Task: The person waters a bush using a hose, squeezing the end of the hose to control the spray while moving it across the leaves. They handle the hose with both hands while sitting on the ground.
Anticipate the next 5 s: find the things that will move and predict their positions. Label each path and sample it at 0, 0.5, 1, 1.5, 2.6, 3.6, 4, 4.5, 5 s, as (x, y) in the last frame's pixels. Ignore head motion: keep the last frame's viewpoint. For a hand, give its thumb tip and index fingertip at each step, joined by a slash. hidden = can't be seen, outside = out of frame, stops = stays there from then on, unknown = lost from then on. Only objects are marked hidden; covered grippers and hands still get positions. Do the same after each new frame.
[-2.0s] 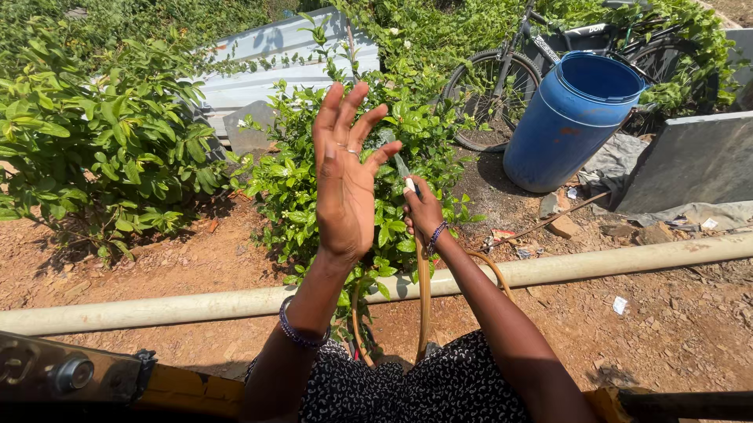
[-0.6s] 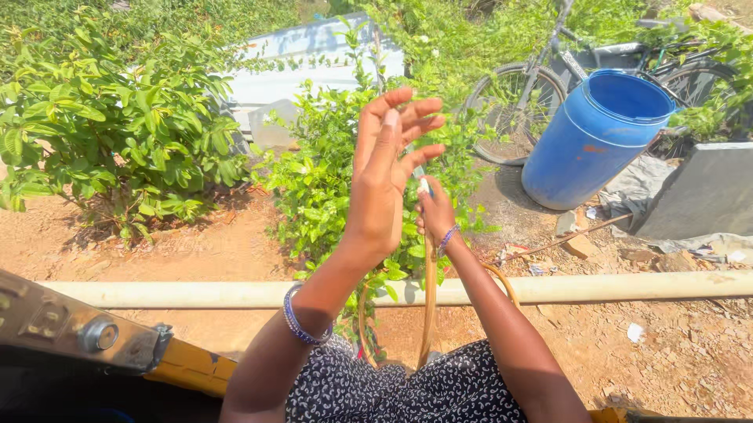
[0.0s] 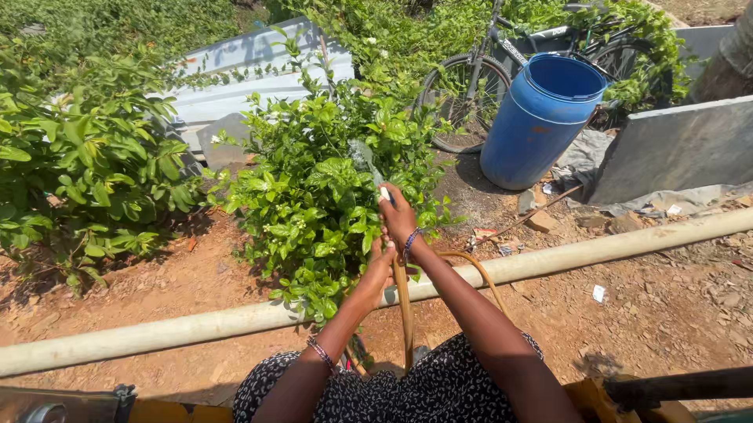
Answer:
orange garden hose: (402, 294) (382, 298) (387, 310) (385, 308) (373, 288) (366, 289) (359, 290) (352, 292) (348, 294)
left hand: (389, 246)/(389, 238) (374, 251)/(377, 255) (379, 259)/(384, 265) (375, 260)/(379, 263) (359, 244)/(369, 247) (355, 239)/(362, 239) (348, 238)/(356, 240) (342, 240)/(351, 243) (337, 243)/(347, 245)
right hand: (381, 200)/(380, 187) (354, 211)/(358, 188) (369, 223)/(374, 200) (366, 229)/(372, 206) (377, 309)/(392, 303) outside outside outside outside

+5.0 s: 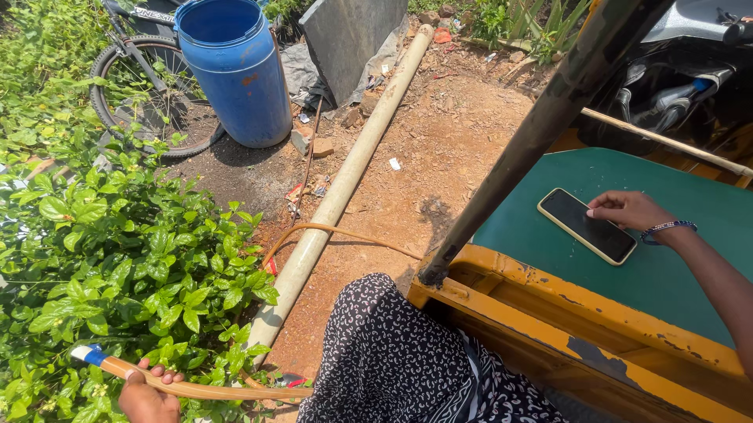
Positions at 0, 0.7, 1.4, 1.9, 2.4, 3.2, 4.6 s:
left hand: (131, 369)/(145, 358) (133, 368)/(145, 359) (128, 370)/(144, 359) (129, 376)/(142, 365) (120, 385)/(136, 373) (127, 376)/(141, 365) (122, 375)/(136, 363)
right hand: (592, 213)/(593, 213) (589, 232)/(596, 210) (600, 219)/(594, 210) (588, 210)/(590, 199) (583, 206)/(594, 196) (595, 207)/(598, 199) (600, 229)/(614, 203)

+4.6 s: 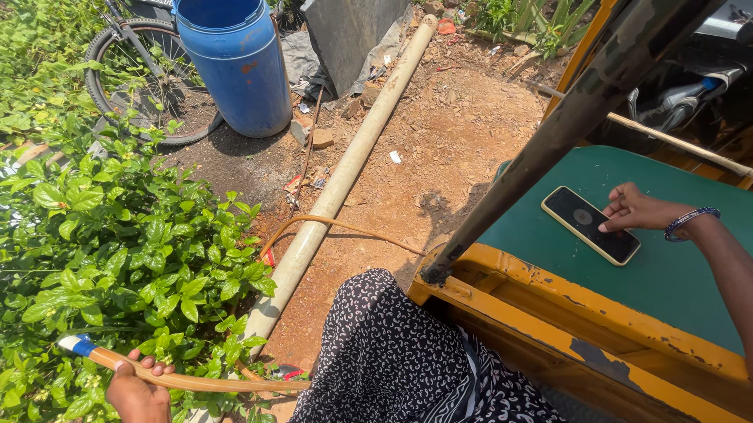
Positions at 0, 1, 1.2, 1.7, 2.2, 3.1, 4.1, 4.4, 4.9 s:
orange garden hose: (191, 383) (193, 377) (194, 375) (197, 373) (206, 380) (227, 372) (236, 371) (236, 372) (247, 367)
left hand: (120, 363)/(135, 352) (124, 357)/(136, 348) (122, 355)/(137, 346) (120, 354)/(135, 345) (125, 356)/(139, 345) (172, 344)/(181, 339) (176, 343)/(186, 342) (177, 342)/(185, 339) (190, 336)/(196, 335)
right hand: (602, 225)/(616, 199) (591, 206)/(603, 189) (564, 220)/(580, 209) outside/(452, 403) (273, 354)/(270, 340) (114, 329)/(101, 313) (124, 323)/(122, 306) (125, 323)/(123, 305) (138, 317)/(132, 302)

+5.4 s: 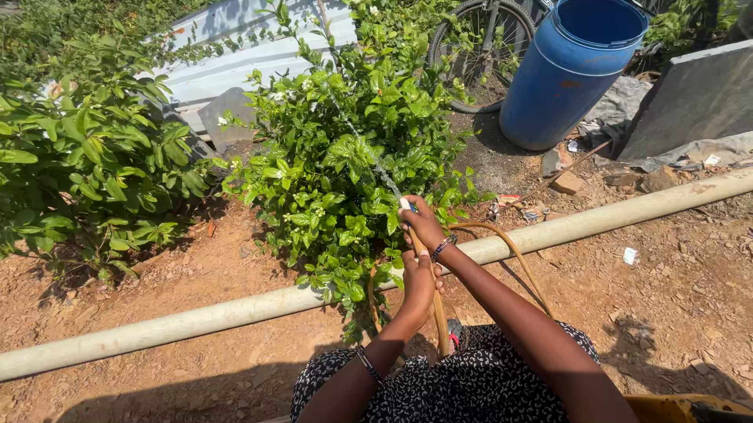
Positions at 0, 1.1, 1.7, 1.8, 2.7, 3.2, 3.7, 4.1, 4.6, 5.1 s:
right hand: (401, 212)/(401, 199) (407, 210)/(410, 201) (411, 210)/(415, 201) (412, 210)/(416, 201) (407, 212)/(411, 202) (405, 216)/(408, 206) (397, 222)/(401, 212) (395, 223)/(399, 213) stops

